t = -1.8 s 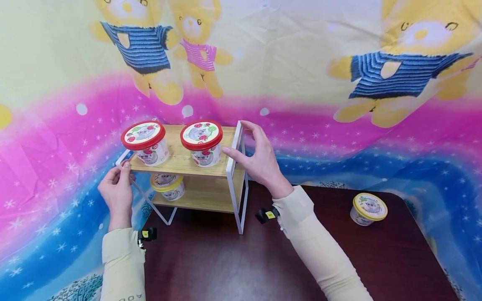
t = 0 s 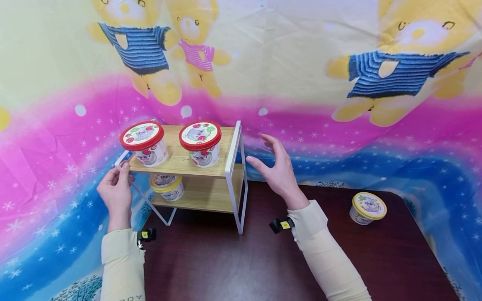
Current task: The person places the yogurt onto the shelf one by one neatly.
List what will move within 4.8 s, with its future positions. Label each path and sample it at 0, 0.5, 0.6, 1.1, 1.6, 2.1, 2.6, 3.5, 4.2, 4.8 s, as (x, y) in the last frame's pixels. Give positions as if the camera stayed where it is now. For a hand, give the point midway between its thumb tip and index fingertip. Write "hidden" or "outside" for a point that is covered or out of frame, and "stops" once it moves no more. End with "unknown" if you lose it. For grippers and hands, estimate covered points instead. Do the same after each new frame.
right hand: (257, 146) (262, 150) (263, 152) (268, 156) (274, 160) (280, 164) (285, 167) (299, 171) (310, 175) unknown

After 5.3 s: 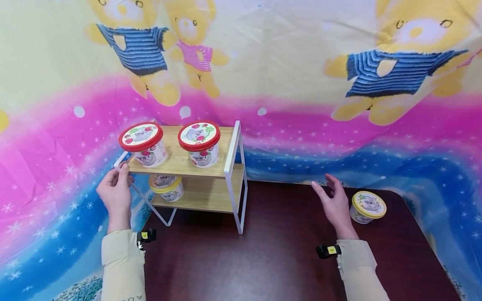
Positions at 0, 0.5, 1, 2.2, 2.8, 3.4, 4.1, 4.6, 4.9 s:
right hand: (325, 179) (329, 180) (335, 181) (349, 188) (356, 193) (367, 198) (375, 200) stops

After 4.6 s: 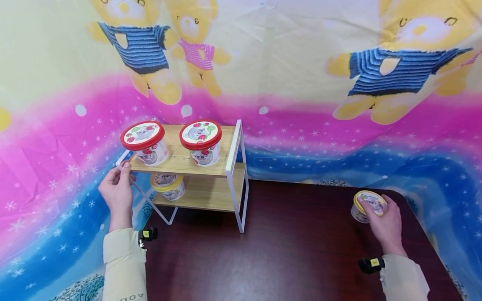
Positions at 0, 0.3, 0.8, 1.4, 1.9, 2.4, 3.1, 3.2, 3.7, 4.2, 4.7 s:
yellow-lidded yogurt cup: (368, 207) (368, 207) (368, 207) (368, 207) (367, 206) (366, 206) (367, 205) (367, 205) (368, 203) (368, 197) (368, 194)
right hand: (379, 199) (379, 199) (377, 198) (375, 198) (374, 198) (373, 200) (372, 201) (372, 201) (374, 198) (375, 191) (376, 189)

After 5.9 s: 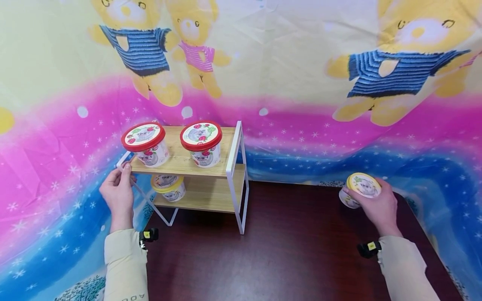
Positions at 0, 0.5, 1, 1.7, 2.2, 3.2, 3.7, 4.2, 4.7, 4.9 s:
yellow-lidded yogurt cup: (361, 190) (353, 186) (345, 185) (329, 190) (318, 188) (293, 198) (281, 207) (269, 217) (256, 226) (253, 228)
right hand: (367, 184) (359, 179) (351, 178) (332, 184) (321, 182) (294, 193) (280, 203) (266, 215) (254, 225) (250, 228)

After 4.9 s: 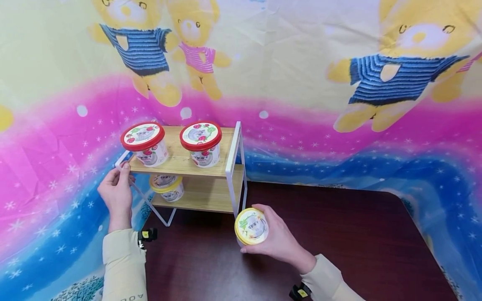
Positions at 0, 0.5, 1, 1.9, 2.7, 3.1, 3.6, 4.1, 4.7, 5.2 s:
yellow-lidded yogurt cup: (252, 228) (237, 235) (227, 237) (211, 229) (201, 215) (196, 206) (196, 195) (198, 191) (200, 188) (202, 188)
right hand: (249, 228) (233, 235) (222, 241) (206, 229) (197, 214) (192, 202) (194, 188) (198, 184) (196, 178) (200, 178)

